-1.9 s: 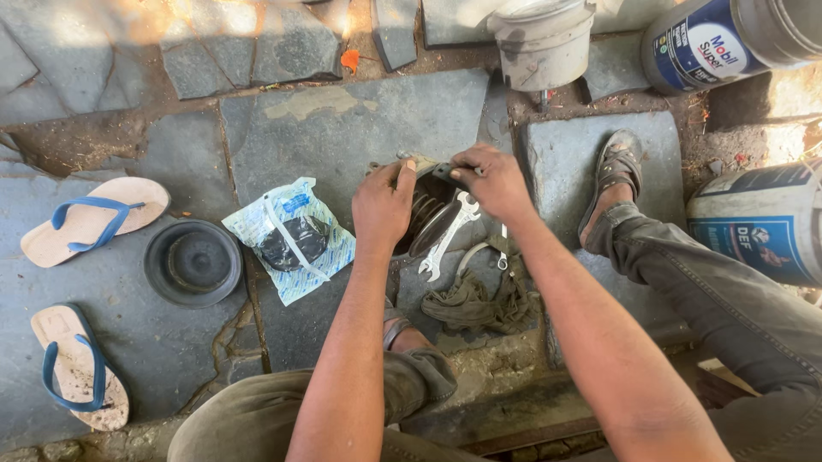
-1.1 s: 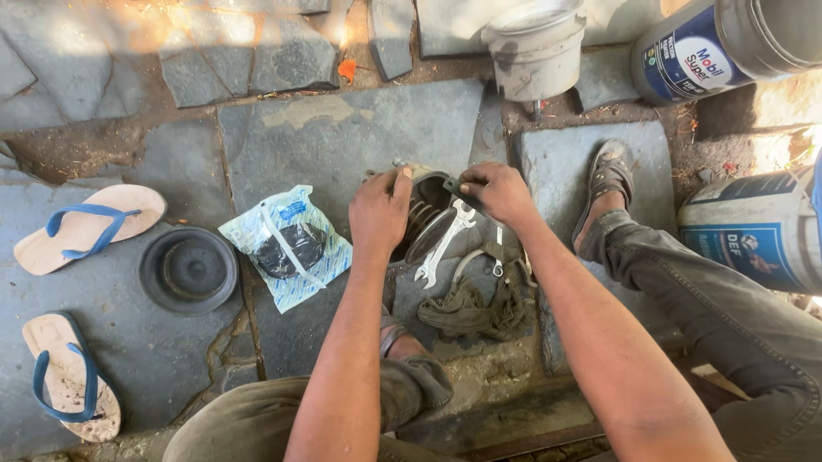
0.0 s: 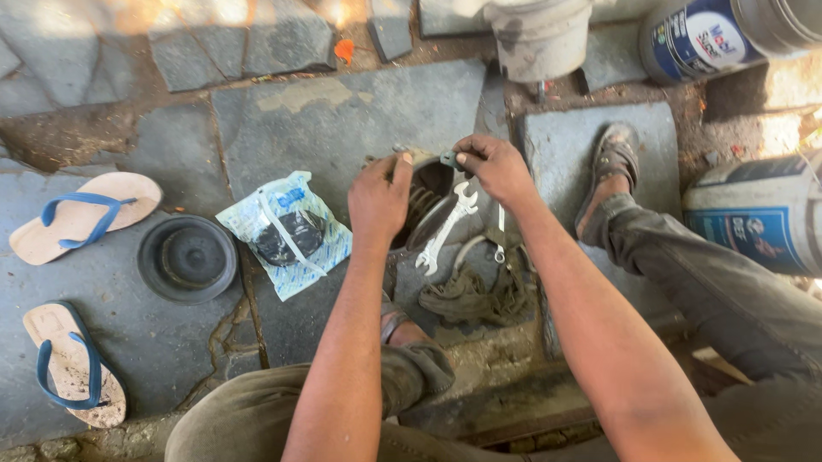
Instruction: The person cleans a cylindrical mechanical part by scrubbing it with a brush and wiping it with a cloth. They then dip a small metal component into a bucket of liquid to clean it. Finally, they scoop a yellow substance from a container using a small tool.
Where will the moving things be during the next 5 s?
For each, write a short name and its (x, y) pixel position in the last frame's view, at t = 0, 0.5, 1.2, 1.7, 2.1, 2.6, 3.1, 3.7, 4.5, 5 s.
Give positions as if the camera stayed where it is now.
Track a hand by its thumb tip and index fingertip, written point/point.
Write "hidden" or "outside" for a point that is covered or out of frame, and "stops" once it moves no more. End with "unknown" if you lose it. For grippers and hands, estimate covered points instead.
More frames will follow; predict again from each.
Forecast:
flat metal scrubbing tool with dark teal handle: (459, 163) (471, 172) (461, 176) (442, 168) (456, 164) (446, 165) (432, 167) (438, 162) (436, 160) (465, 164)
right hand: (462, 161)/(460, 156) (469, 169)/(470, 164) (456, 176)/(464, 174) (441, 171)/(449, 167) (461, 163)/(460, 156) (446, 166)/(448, 157) (437, 169)/(437, 164) (440, 167)/(442, 159) (434, 162)/(434, 156) (464, 159)/(467, 154)

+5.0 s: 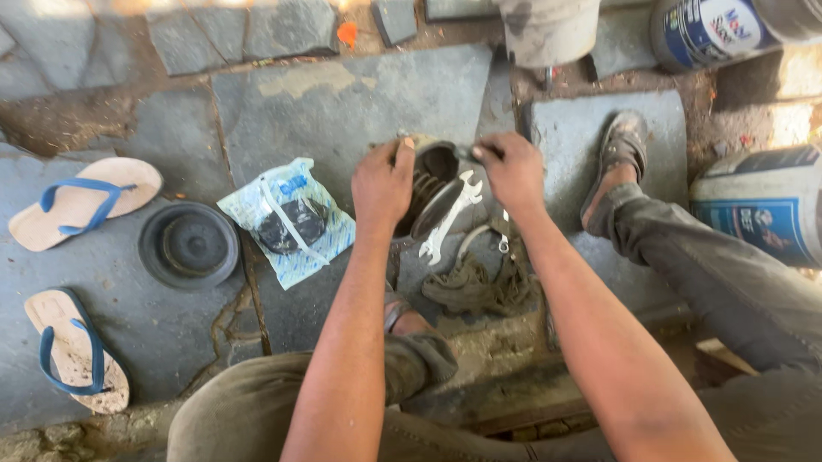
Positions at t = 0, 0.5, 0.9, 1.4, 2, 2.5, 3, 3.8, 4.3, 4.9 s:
cylindrical metal housing with spring and disc: (423, 185) (420, 188) (417, 189) (414, 166) (405, 184) (421, 186) (429, 183) (426, 177) (429, 169) (428, 169)
flat metal scrubbing tool with dark teal handle: (478, 153) (435, 150) (428, 147) (489, 170) (482, 175) (466, 183) (437, 168) (436, 157) (435, 150) (427, 138)
left hand: (406, 144)/(406, 143) (399, 141)/(410, 144) (392, 132)/(405, 141) (393, 182)/(364, 136) (391, 177)/(381, 133) (441, 154)/(424, 135) (440, 159)/(430, 142) (431, 155)/(420, 137) (434, 153)/(423, 134) (430, 152)/(418, 138)
right hand: (476, 148)/(480, 143) (442, 148)/(442, 140) (430, 149)/(429, 143) (487, 173)/(485, 161) (487, 177)/(485, 172) (465, 180)/(468, 170) (438, 168)/(436, 164) (436, 160)/(430, 153) (437, 156)/(428, 152) (435, 144)/(432, 135)

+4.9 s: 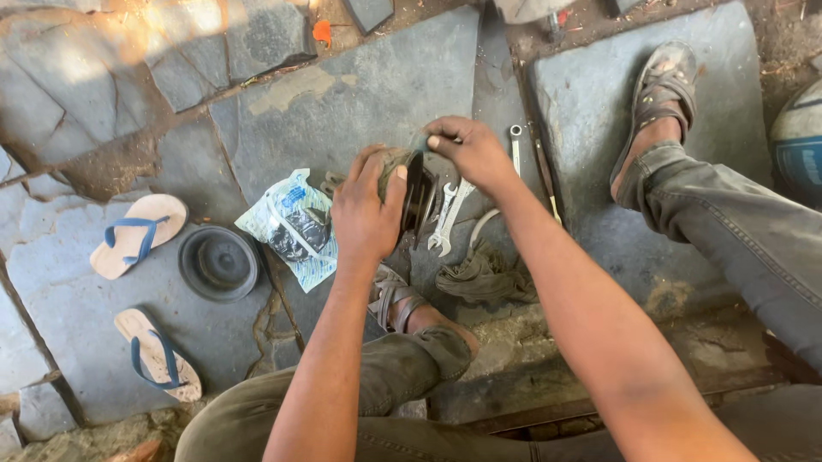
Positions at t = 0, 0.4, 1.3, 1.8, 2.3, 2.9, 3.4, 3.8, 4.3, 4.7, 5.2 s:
flat metal scrubbing tool with dark teal handle: (429, 141) (436, 146) (411, 148) (424, 160) (416, 154) (432, 135) (430, 141) (432, 139) (412, 163) (410, 180) (432, 157)
left hand: (399, 174)/(391, 157) (392, 176)/(393, 156) (383, 163)/(386, 146) (382, 165)/(388, 147) (382, 163)/(386, 144) (375, 172)/(390, 144) (359, 162)/(381, 146) (359, 160)/(381, 137) (357, 161)/(387, 146) stops
right hand: (436, 148)/(436, 136) (431, 150)/(429, 143) (414, 150)/(414, 138) (423, 159)/(426, 153) (411, 174)/(413, 163) (422, 167)/(417, 159) (421, 144)/(418, 138) (414, 161)/(406, 156) (422, 184)/(409, 173) (426, 192)/(409, 176) (431, 151)/(432, 144)

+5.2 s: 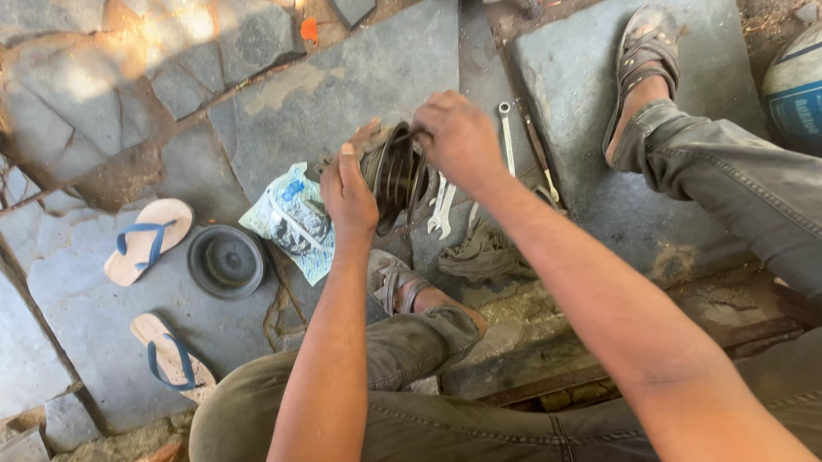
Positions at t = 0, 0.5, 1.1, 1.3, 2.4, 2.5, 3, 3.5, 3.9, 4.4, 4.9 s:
cylindrical metal housing with spring and disc: (388, 171) (379, 173) (391, 165) (390, 169) (384, 162) (392, 155) (383, 166) (397, 166) stops
flat metal scrubbing tool with dark teal handle: (420, 139) (387, 178) (441, 142) (527, 129) (421, 228) (416, 228) (419, 234) (404, 232) (406, 225) (421, 227) (422, 230)
left hand: (345, 145)/(374, 127) (342, 144)/(373, 123) (344, 136)/(374, 117) (361, 125)/(372, 117) (394, 152)/(392, 107) (392, 150)/(390, 109) (361, 172)/(349, 120) (372, 131)/(377, 118) (385, 128)/(395, 118) stops
right hand: (419, 133)/(418, 125) (400, 186)/(393, 178) (444, 147)/(437, 135) (513, 134)/(509, 118) (416, 237)/(413, 214) (409, 236)/(403, 211) (425, 246)/(409, 221) (412, 244)/(403, 221) (406, 242)/(399, 217) (423, 246)/(417, 222) (431, 254)/(424, 220)

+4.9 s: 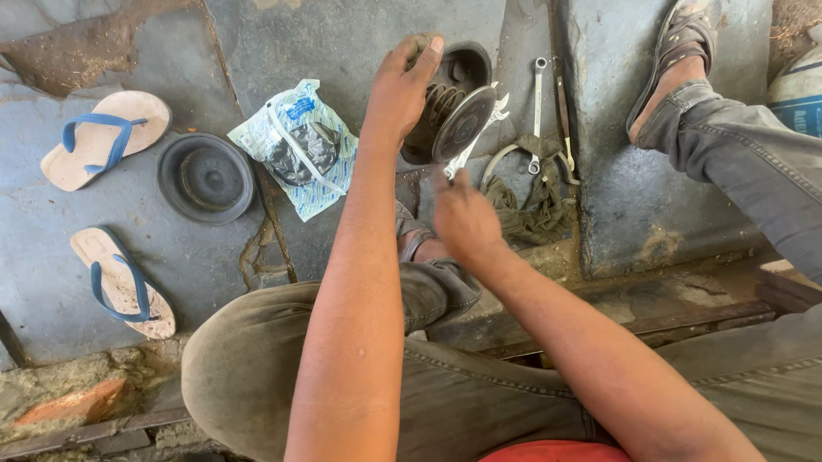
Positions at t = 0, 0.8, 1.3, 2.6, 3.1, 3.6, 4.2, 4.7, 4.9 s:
flat metal scrubbing tool with dark teal handle: (443, 180) (428, 156) (466, 74) (544, 60) (501, 59) (493, 63) (495, 54) (484, 69) (479, 75)
left hand: (436, 44)/(436, 43) (438, 39)/(442, 33) (437, 44)/(443, 34) (411, 33)/(427, 36) stops
right hand: (450, 206)/(446, 168) (430, 176)/(428, 146) (442, 120)/(445, 118) (529, 70)/(538, 59) (493, 69)/(500, 54) (494, 65)/(497, 49) (499, 56)/(503, 41) (501, 65)/(503, 60) (498, 78)/(500, 76)

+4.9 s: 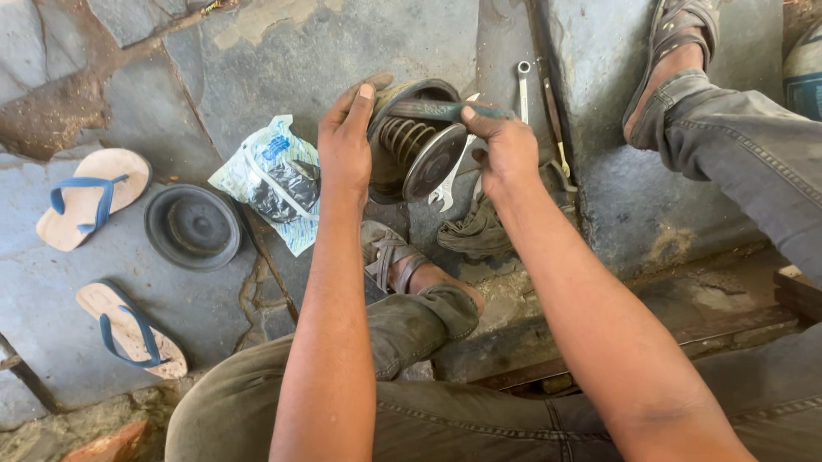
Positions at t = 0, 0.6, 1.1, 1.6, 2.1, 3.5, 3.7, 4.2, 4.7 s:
cylindrical metal housing with spring and disc: (410, 139) (413, 140) (409, 142) (396, 149) (403, 142) (416, 139) (420, 138) (417, 134) (420, 142)
flat metal scrubbing tool with dark teal handle: (447, 112) (456, 88) (432, 91) (401, 123) (418, 109) (495, 111) (502, 111) (495, 103) (510, 149)
left hand: (364, 88)/(386, 79) (366, 91)/(387, 82) (363, 89)/(383, 82) (347, 84)/(377, 84) (343, 86)/(382, 86) (369, 91)/(384, 91) (369, 85)/(367, 85) (373, 90)/(386, 96) (378, 93)/(393, 100)
right hand: (466, 114)/(470, 109) (460, 96)/(462, 81) (442, 109)/(446, 93) (402, 133)/(386, 134) (411, 123)/(407, 107) (477, 113)/(477, 97) (491, 108)/(497, 97) (503, 122)/(517, 113) (493, 154)/(496, 164)

